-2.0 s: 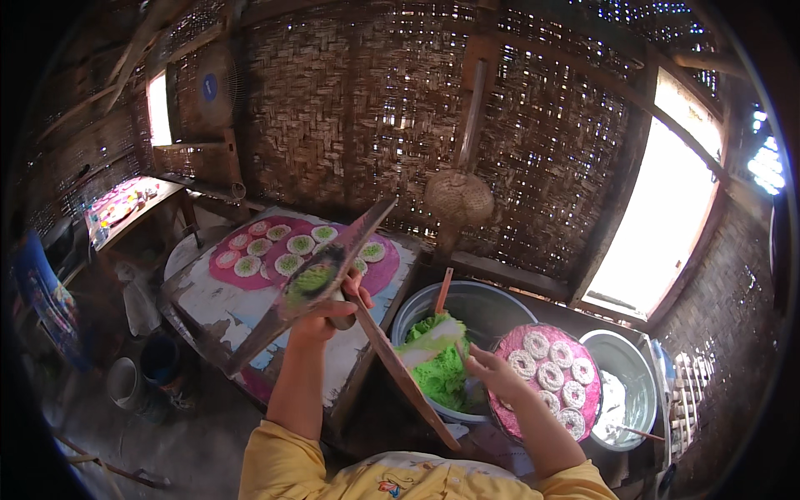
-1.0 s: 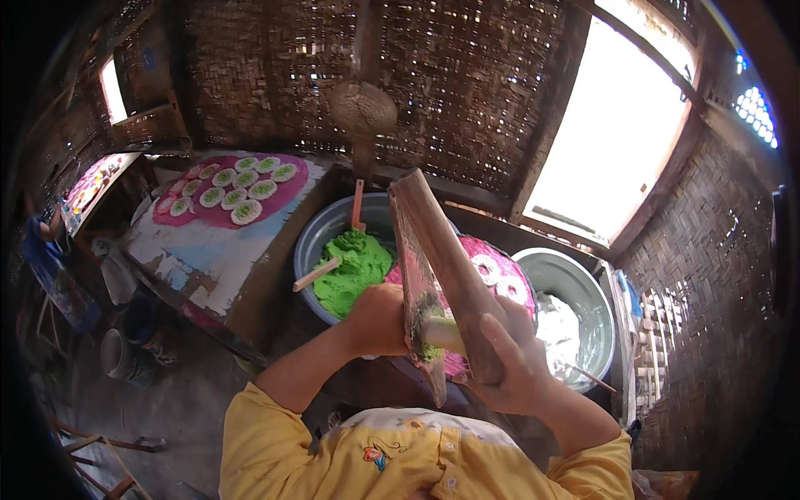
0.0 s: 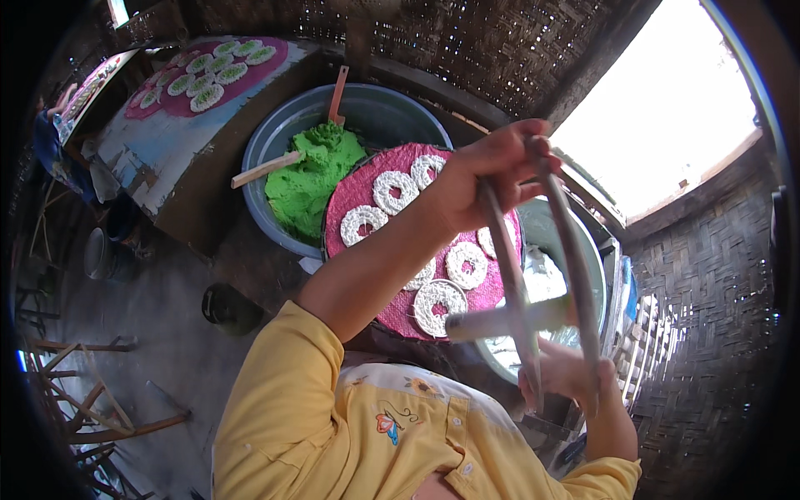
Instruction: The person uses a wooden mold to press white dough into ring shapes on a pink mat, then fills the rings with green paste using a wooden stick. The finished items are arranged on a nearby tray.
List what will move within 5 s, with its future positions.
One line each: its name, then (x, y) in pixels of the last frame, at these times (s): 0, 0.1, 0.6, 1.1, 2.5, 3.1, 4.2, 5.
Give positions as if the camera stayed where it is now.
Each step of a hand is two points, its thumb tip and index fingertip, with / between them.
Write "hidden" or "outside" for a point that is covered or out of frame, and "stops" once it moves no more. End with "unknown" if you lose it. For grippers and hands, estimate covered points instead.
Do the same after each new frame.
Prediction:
wooden dough press with metal tube: (518, 317) (508, 302) (482, 300) (468, 250) (389, 202) (428, 164) (460, 147) (481, 148)
wooden plunger with handles: (580, 300) (562, 289) (522, 292) (508, 239) (425, 192) (457, 154) (488, 142) (509, 148)
left hand: (497, 125)/(545, 121) (453, 114)/(499, 135) (399, 137)/(426, 160) (384, 80)/(445, 74) (303, 80)/(345, 71) (341, 45)/(381, 41) (378, 36)/(415, 36) (396, 28)/(448, 18)
right hand: (608, 367)/(524, 349) (592, 347)/(521, 329) (553, 348)/(514, 337) (547, 307)/(505, 308) (467, 233)/(450, 258) (492, 181)/(480, 215) (518, 162)/(506, 192) (541, 179)/(522, 202)

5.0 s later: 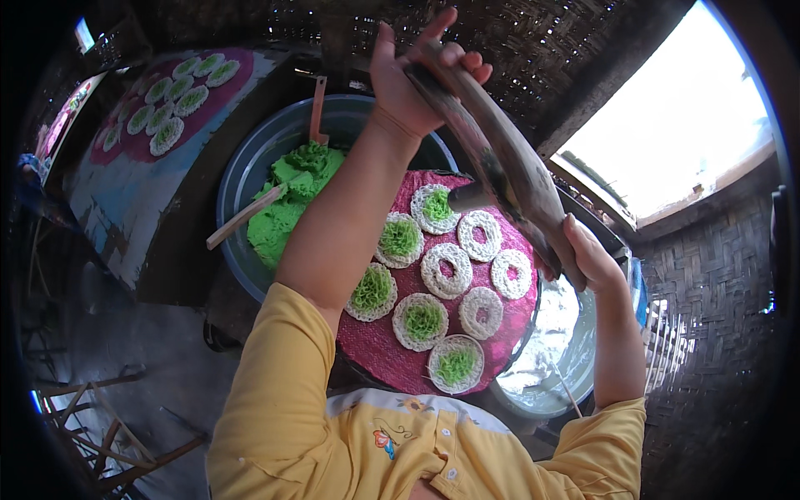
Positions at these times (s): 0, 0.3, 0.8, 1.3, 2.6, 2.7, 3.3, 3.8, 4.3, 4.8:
wooden dough press with metal tube: (498, 185) (518, 216) (505, 214) (478, 254) (512, 314) (510, 317) (518, 293) (577, 281) (407, 355) (149, 282)
wooden plunger with handles: (532, 185) (543, 209) (530, 209) (507, 245) (540, 309) (541, 312) (547, 290) (616, 319) (487, 488) (370, 354)
pale wooden spatula: (246, 217) (246, 217) (246, 217) (246, 217) (246, 217) (246, 217) (246, 217) (246, 217) (246, 217) (274, 211)
left hand: (382, 29)/(452, 14) (426, 75)/(479, 74) (413, 71)/(464, 68) (387, 94)/(436, 102) (440, 138)/(488, 159) (440, 142)/(487, 164) (458, 110)/(524, 136) (573, 282)/(563, 257) (337, 368)/(333, 342) (163, 327)/(174, 261)
right hand: (565, 215)/(540, 235) (572, 232)/(555, 265) (558, 235)/(544, 254) (540, 272)/(525, 304) (565, 334)/(552, 360) (564, 336)/(551, 362) (566, 331)/(544, 338) (634, 285)/(650, 243) (437, 480)/(525, 434) (614, 497)/(708, 439)

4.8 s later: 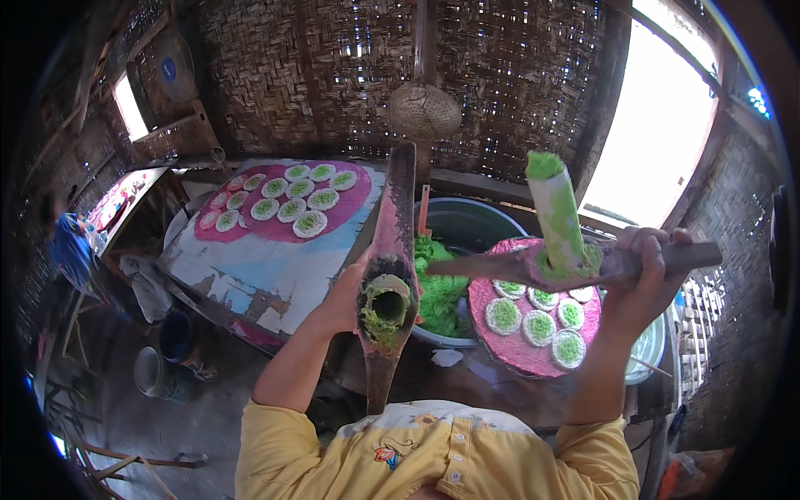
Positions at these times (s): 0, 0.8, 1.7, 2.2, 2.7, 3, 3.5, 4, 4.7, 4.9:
wooden dough press with metal tube: (386, 300) (221, 304) (227, 301) (227, 288) (362, 286) (382, 289) (365, 268) (391, 278) (342, 247) (382, 257)
wooden plunger with handles: (565, 260) (293, 306) (301, 324) (311, 316) (348, 269) (371, 241) (368, 340) (372, 322) (379, 293) (408, 313)
pale wooden spatula: (414, 281) (439, 275) (413, 298) (440, 265) (441, 281) (420, 264) (440, 231) (432, 261) (428, 280) (434, 228)
left hand: (405, 328)/(409, 284) (219, 310)/(232, 292) (229, 310)/(241, 300) (266, 302)/(260, 285) (372, 304)/(371, 258) (383, 301)/(387, 266) (373, 282)/(370, 251) (388, 283)/(382, 266) (358, 247)/(366, 226) (381, 258)/(376, 232)
right hand: (645, 243)/(669, 228) (434, 291)/(437, 278) (407, 289)/(409, 304) (456, 282)/(447, 289) (479, 294)/(468, 271) (443, 274)/(429, 249) (486, 241)/(479, 223) (419, 271)/(417, 261) (453, 297)/(461, 289) (454, 261)/(464, 250)

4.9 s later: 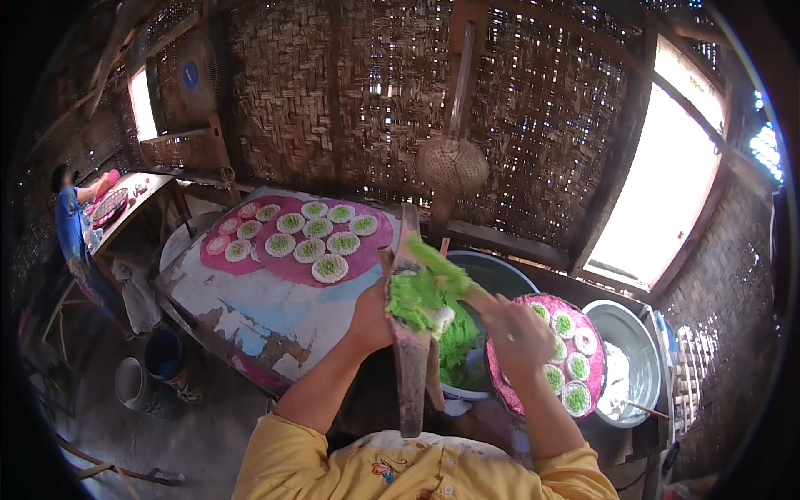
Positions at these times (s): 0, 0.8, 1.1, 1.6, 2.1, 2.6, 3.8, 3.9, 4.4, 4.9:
wooden dough press with metal tube: (411, 312) (345, 281) (268, 290) (462, 377) (578, 388) (644, 331) (603, 318) (601, 314) (612, 338) (603, 343)
wooden plunger with handles: (434, 369) (393, 340) (372, 358) (572, 358) (626, 381) (667, 328) (616, 310) (614, 307) (625, 329) (618, 334)
pale wooden spatula: (468, 289) (444, 308) (436, 315) (422, 325) (410, 335) stops
left hand: (410, 314)/(406, 287) (365, 301)/(362, 282) (302, 320)/(302, 298) (487, 410)/(501, 368) (587, 404)/(594, 371) (648, 336)/(660, 295) (550, 249)/(567, 259) (556, 241)/(574, 254) (560, 253)/(588, 247) (551, 264)/(577, 257)
right hand: (487, 322)/(497, 312) (464, 336)/(467, 325) (460, 341)/(435, 337) (594, 391)/(571, 326) (619, 423)/(641, 375) (685, 368)/(644, 364) (640, 326)/(622, 337) (638, 327)/(620, 336) (648, 343)/(623, 365) (642, 351)/(623, 364)

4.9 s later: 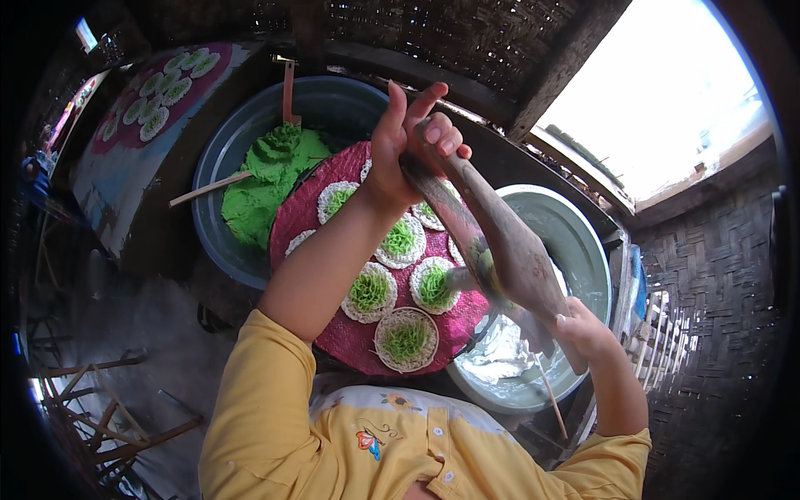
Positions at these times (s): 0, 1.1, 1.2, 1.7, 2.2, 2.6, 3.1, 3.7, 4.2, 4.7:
wooden dough press with metal tube: (482, 269) (419, 398) (413, 408) (187, 369) (188, 351) (137, 381) (179, 317) (176, 332) stops
wooden plunger with handles: (522, 265) (455, 442) (402, 445) (225, 353) (217, 328) (180, 318) (197, 281) (189, 284) stops
thin ring mold: (406, 339) (406, 339) (406, 339) (406, 339) (406, 339) (406, 339) (406, 339) (413, 330) (389, 397) (311, 335)
left hand: (384, 86)/(449, 81) (308, 396)/(328, 358) (291, 390)/(310, 355) (227, 330)/(237, 305) (226, 264)/(249, 269) (193, 251)/(221, 253) (213, 284)/(213, 271) (197, 273)/(187, 250) (214, 269)/(214, 257) (301, 216)/(291, 194)
right hand: (558, 323)/(527, 318) (455, 499)/(459, 444) (423, 490)/(425, 427) (293, 386)/(301, 333) (269, 344)/(287, 303) (208, 323)/(232, 295) (447, 336)/(453, 335) (445, 333)/(453, 334) (399, 399)/(397, 396) (381, 395)/(386, 390)

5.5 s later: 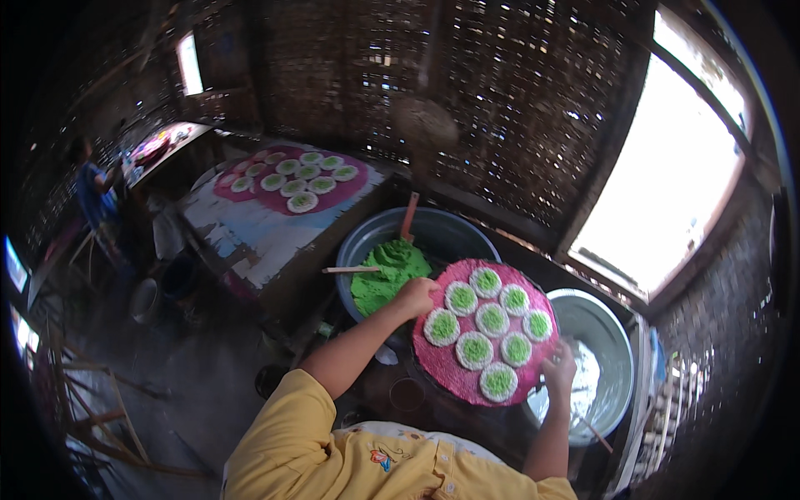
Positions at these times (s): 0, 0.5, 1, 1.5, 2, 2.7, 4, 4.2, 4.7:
pink mat with nine dough rings: (488, 330) (427, 267) (242, 191) (231, 197) stops
empty pink mat: hidden (244, 280) (244, 280) (244, 280) (244, 280) (250, 278) (251, 242) (434, 322) (482, 343)
left hand: (429, 297)/(440, 287) (358, 227)/(374, 207) (197, 192)/(203, 179) (235, 273)/(227, 279) (299, 269)/(302, 267) (257, 269)/(249, 267) (268, 253)/(270, 238) (300, 278)/(307, 265) (392, 357)/(389, 342)
right hand: (545, 361)/(554, 347) (508, 287)/(510, 252) (297, 173)/(296, 155) (305, 190)/(304, 176) (350, 228)/(354, 219) (360, 263)/(365, 251) (337, 259)/(350, 217) (524, 300)/(534, 279) (548, 341)/(561, 312)

